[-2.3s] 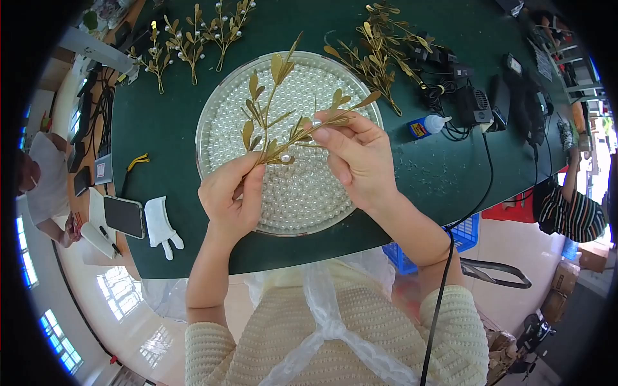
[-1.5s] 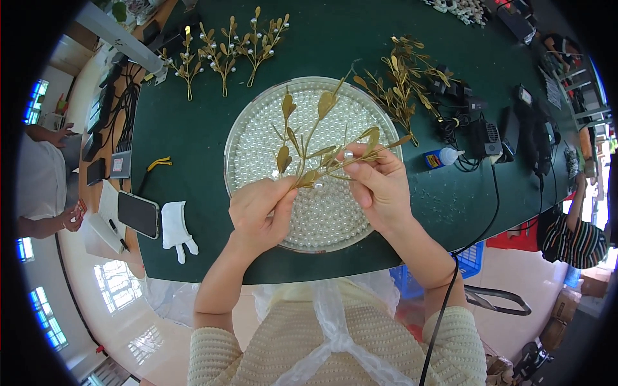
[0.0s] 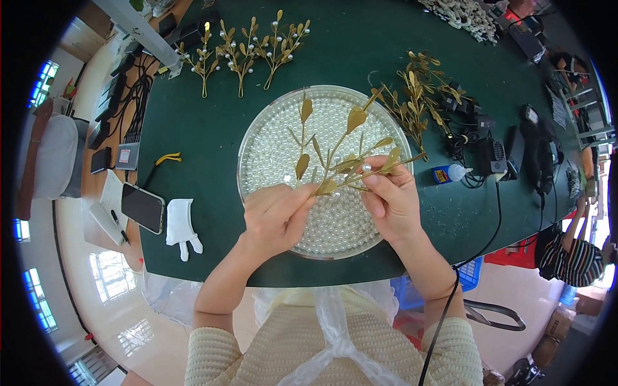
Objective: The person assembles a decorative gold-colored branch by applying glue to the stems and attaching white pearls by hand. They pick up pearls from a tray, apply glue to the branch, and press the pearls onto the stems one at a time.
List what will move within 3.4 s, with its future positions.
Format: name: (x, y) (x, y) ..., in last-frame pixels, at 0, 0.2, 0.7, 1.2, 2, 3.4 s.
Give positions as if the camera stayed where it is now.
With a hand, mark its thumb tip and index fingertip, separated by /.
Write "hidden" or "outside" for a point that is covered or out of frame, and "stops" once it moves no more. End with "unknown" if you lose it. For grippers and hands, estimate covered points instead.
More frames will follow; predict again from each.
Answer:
white pearl: (366, 169) (364, 171) (360, 177) (353, 183) (352, 183) (357, 176)
right hand: (367, 181)/(368, 161) (366, 183)/(366, 163) (364, 189)/(362, 170) (358, 196)/(357, 179) (359, 197)/(357, 178) (364, 186)/(355, 171)

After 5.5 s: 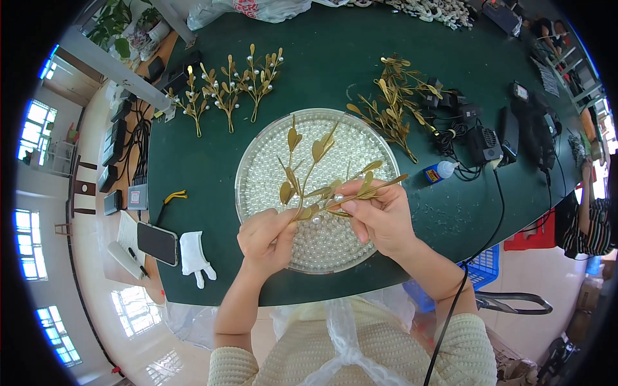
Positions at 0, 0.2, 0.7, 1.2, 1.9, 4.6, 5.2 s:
gold leafy branch: (316, 191) (316, 191) (309, 187) (304, 180) (304, 179) hidden (316, 176)
blue glue bottle: (438, 172) (438, 172) (438, 172) (438, 172) (440, 170) (431, 190) (428, 195)
right hand: (347, 206)/(340, 192) (349, 205)/(340, 191) (354, 200)/(340, 190) (466, 175)/(448, 176) (436, 180)/(459, 161) (430, 189)/(432, 190) (428, 190)/(432, 196)

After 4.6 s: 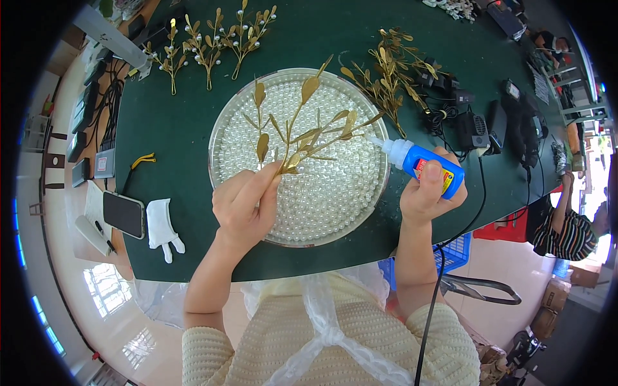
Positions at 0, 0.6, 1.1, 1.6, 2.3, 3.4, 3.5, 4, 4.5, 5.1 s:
blue glue bottle: (425, 166) (423, 170) (422, 172) (422, 175) (434, 157) (437, 143) stops
white pearl: hidden hidden hidden hidden hidden hidden hidden hidden (355, 155) (368, 145)
right hand: (427, 164)/(426, 166) (427, 165)/(426, 172) (425, 167)/(425, 173) (423, 168)/(422, 169) (446, 153)/(434, 155) (424, 148)/(442, 142) (430, 154)/(449, 144) (370, 161)/(373, 154) (364, 159)/(367, 153) (365, 154)/(375, 146)

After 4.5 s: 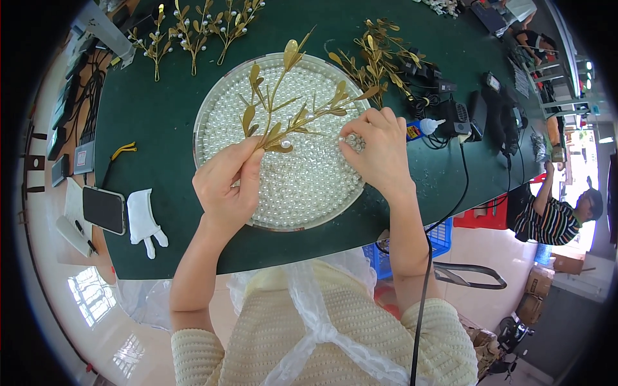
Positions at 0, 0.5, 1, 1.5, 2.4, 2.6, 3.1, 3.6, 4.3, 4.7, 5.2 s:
gold leafy branch: (287, 116) (297, 119) (298, 122) (298, 121) hidden hidden (292, 130) (276, 132) (277, 134) (277, 135) (287, 128)
white pearl: (342, 139) (357, 127) (359, 123) (362, 123) (359, 126) (358, 126) (354, 130) (354, 134) (356, 136) (353, 136) hidden
left hand: (257, 151)/(257, 139) (266, 158)/(269, 146) stops
right hand: (350, 143)/(354, 137) (354, 135)/(364, 127) (360, 133)/(368, 123) (363, 132)/(373, 121) (361, 133)/(369, 123) (361, 133)/(370, 122) (358, 137)/(370, 128) (356, 144)/(370, 135) (356, 146)/(373, 138) (354, 147)/(371, 136) (431, 134)/(422, 126)

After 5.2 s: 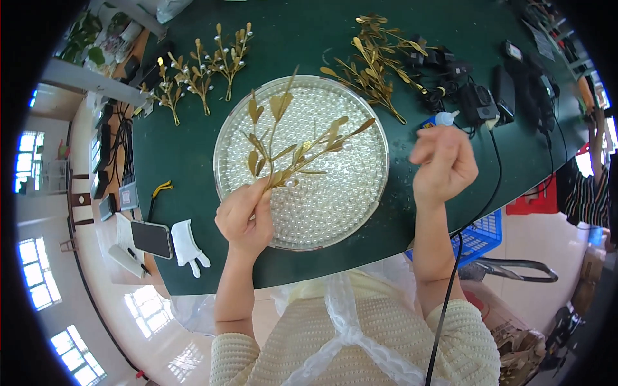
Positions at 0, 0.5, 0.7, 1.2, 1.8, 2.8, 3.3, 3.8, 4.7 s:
gold leafy branch: (291, 154) (285, 150) (279, 145) (261, 136) (254, 132) (287, 140) (298, 148) (270, 148) (252, 134)
blue glue bottle: (436, 122) (436, 122) (436, 122) (436, 122) (436, 122) (476, 129) (447, 71) (401, 69) (403, 104)
left hand: (264, 188)/(264, 178) (265, 185)/(264, 176) (261, 183)/(259, 174) (232, 177)/(244, 170) (223, 175)/(241, 169) (256, 178)/(263, 166) (280, 188)/(281, 173) (261, 183)/(242, 172) (262, 173)/(272, 180)
right hand: (434, 134)/(423, 127) (468, 123)/(455, 117) (487, 132)/(484, 121) (503, 142)/(490, 148) (442, 124)/(473, 108) (477, 125)/(470, 121) (412, 81)/(414, 71) (353, 88)/(361, 82) (404, 113)/(401, 89)

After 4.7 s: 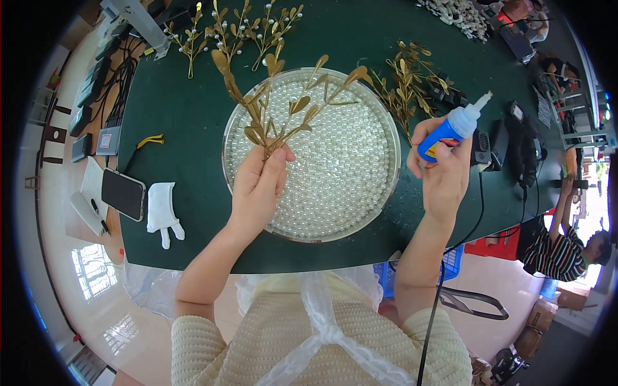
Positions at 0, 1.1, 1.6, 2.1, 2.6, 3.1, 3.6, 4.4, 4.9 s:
gold leafy branch: (283, 111) (308, 131) (309, 133) (308, 133) (307, 132) (306, 132) (305, 130) (303, 129) (292, 123)
blue glue bottle: (448, 133) (417, 191) (409, 195) (402, 201) (397, 203) (396, 207) (421, 173) (431, 164) (459, 163)
left hand: (280, 153)/(288, 163) (290, 168)/(297, 172) (289, 170)/(296, 174) (287, 172)/(295, 175) (287, 172)/(296, 175) (287, 171)/(295, 174) (289, 169)/(295, 171) (286, 168)/(292, 172) (281, 162)/(290, 169)
right hand: (442, 140)/(440, 120) (409, 194)/(423, 185) (399, 199)/(412, 194) (388, 200)/(407, 201) (383, 203)/(404, 206) (380, 207)/(403, 208) (422, 173)/(422, 180) (447, 159)/(433, 164) (451, 172)/(451, 156)

